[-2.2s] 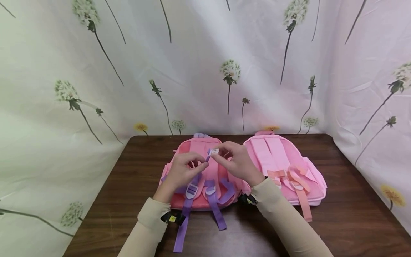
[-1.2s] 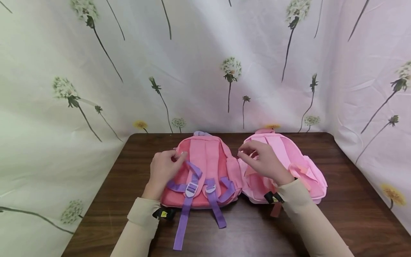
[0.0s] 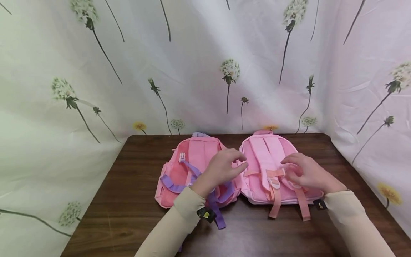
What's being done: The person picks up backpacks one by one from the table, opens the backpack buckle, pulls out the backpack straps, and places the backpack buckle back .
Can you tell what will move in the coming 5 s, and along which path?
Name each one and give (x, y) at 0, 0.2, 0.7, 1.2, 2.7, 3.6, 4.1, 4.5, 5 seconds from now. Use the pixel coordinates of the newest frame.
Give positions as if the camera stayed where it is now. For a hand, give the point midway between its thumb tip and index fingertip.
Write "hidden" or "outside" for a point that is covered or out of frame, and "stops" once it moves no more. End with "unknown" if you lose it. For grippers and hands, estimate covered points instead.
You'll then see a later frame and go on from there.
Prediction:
white buckle with peach strap: hidden hidden (281, 169) (278, 165) (274, 165) (264, 159) stops
left hand: (238, 163) (242, 164) (249, 166) (258, 165) (263, 167) (257, 158) stops
right hand: (275, 170) (274, 175) (272, 172) (270, 168) (268, 166) (269, 163) (267, 165) stops

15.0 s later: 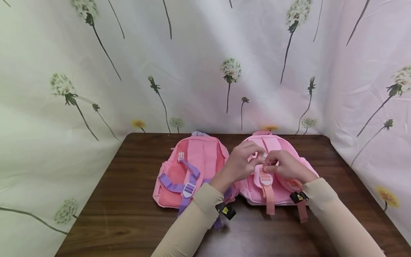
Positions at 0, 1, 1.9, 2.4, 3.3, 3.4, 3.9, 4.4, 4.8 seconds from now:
left hand: (254, 156) (255, 160) (253, 158) (251, 160) (255, 157) (258, 158) (258, 162) stops
right hand: (257, 169) (256, 163) (253, 159) (253, 161) (257, 157) stops

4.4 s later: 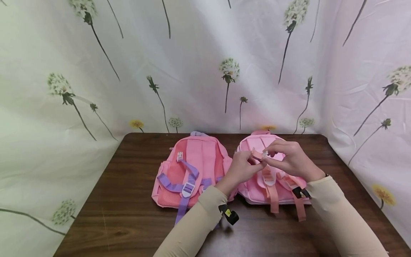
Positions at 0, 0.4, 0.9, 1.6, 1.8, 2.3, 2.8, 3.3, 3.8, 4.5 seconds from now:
left hand: (254, 164) (255, 162) (255, 163) (254, 159) (254, 159) (256, 158) (256, 151) (254, 156) (254, 159) (255, 162)

